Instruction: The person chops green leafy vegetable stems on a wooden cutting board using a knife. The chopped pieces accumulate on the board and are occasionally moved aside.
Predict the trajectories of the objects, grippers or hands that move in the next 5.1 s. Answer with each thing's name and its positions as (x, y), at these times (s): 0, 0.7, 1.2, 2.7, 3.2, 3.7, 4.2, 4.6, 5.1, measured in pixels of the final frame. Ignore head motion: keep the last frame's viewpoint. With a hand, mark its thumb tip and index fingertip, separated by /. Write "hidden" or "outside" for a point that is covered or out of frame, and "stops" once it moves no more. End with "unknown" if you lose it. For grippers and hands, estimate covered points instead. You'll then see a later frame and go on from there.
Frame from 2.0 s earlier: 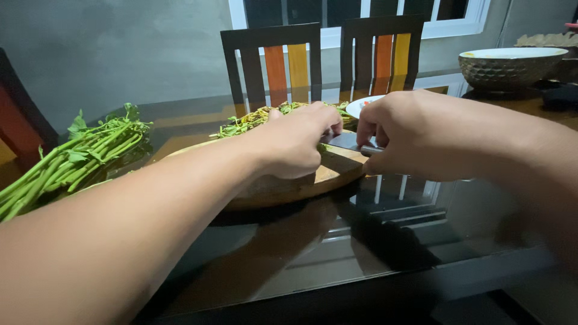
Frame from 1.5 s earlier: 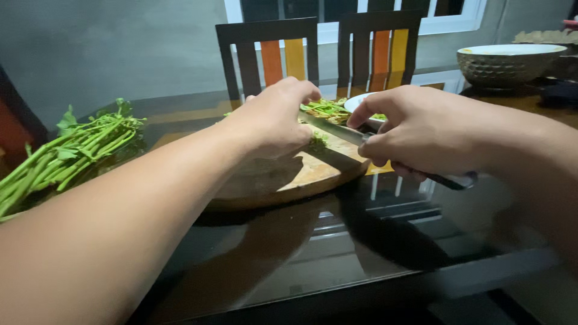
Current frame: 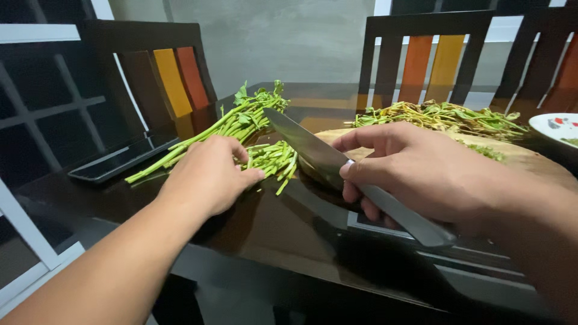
steel kitchen knife: (348, 173) (373, 171) (439, 153) (429, 169) (432, 169) (432, 170) (437, 175) (409, 162) (406, 152)
thin green vegetable stem: hidden hidden (337, 138) (379, 156) hidden hidden hidden hidden hidden
left hand: (260, 177)/(240, 166) (211, 137)/(208, 129) (330, 142)/(327, 133) (375, 153)/(370, 156) (372, 160)/(377, 159) (377, 162)/(380, 160) (377, 162)/(376, 163) (374, 161)/(374, 162) (375, 160)/(371, 159)
right hand: (346, 172)/(334, 147) (366, 162)/(358, 132) (440, 142)/(432, 117) (429, 175)/(418, 145) (427, 176)/(422, 159) (423, 171)/(433, 154) (445, 187)/(438, 166) (410, 160)/(403, 150) (405, 158)/(401, 137)

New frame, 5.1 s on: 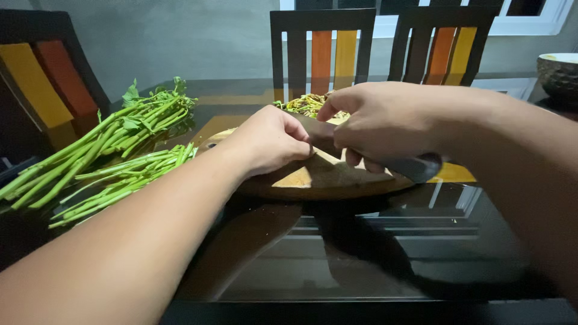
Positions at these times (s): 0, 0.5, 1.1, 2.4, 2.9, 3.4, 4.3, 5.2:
steel kitchen knife: (339, 141) (371, 153) (329, 145) (359, 150) (338, 149) (350, 138) (356, 154) (353, 143)
right hand: (340, 147)/(330, 126) (357, 160)/(364, 151) (341, 147)/(330, 141) (360, 157)/(346, 143) (327, 144)/(317, 133) (338, 134)/(344, 133) (365, 157)/(354, 148) (336, 136)/(356, 134)

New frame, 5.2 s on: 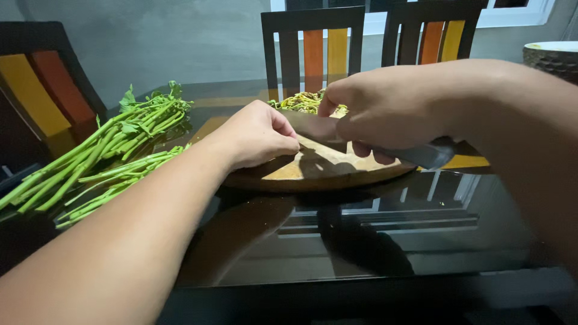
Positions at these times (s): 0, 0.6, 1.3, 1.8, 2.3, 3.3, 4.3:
steel kitchen knife: (341, 134) (354, 144) (317, 139) (334, 134) (360, 140) (328, 128) (342, 148)
thin green vegetable stem: (295, 152) hidden hidden hidden hidden (267, 159) (266, 160)
right hand: (323, 126)/(344, 125) (358, 132)/(346, 127) (321, 137)/(315, 128) (315, 128)/(329, 123) (380, 128)/(349, 111) (326, 129)/(317, 113) (340, 142)/(338, 134)

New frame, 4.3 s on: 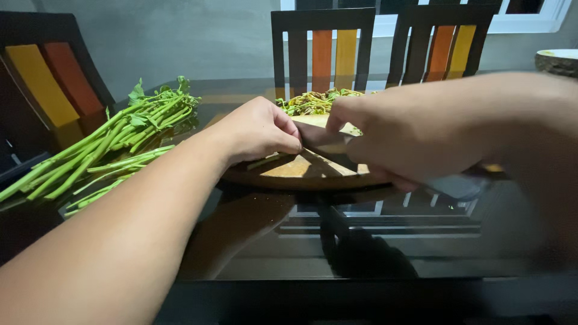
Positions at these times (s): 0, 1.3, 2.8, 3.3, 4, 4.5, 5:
steel kitchen knife: (350, 150) (365, 146) (367, 139) (367, 154) (366, 154) (318, 142) (348, 144)
right hand: (350, 144)/(347, 137) (382, 148)/(363, 135) (382, 122)/(363, 119) (381, 152)/(364, 141) (375, 145)/(359, 136) (313, 140)/(311, 130) (344, 136)/(357, 138)

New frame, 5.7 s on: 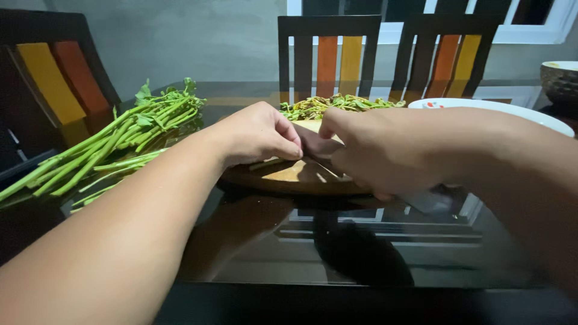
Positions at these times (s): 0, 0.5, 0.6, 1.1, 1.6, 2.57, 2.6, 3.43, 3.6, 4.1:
steel kitchen knife: (338, 155) (333, 130) (342, 138) (369, 155) (343, 158) (366, 153) (368, 155) (346, 157) (333, 154) (330, 140)
right hand: (328, 150)/(344, 148) (332, 126)/(331, 117) (331, 130)/(353, 128) (390, 145)/(373, 138) (350, 191)/(339, 162) (372, 149)/(361, 136) (378, 150)/(363, 135) (328, 153)/(340, 153) (310, 143)/(333, 148) (315, 138)/(324, 127)

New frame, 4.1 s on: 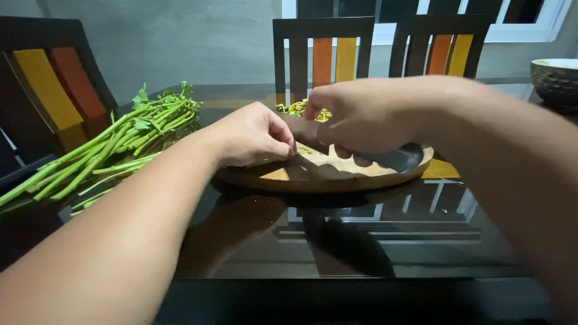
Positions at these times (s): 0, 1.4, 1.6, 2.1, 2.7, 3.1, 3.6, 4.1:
steel kitchen knife: (325, 137) (324, 153) (324, 144) (356, 147) (354, 162) (324, 157) (334, 136) (363, 157)
right hand: (310, 135)/(319, 124) (303, 140)/(326, 143) (325, 142)/(318, 129) (360, 136)/(373, 135) (372, 165)/(355, 154) (299, 145)/(324, 149) (340, 128)/(329, 115) (376, 156)/(360, 145)

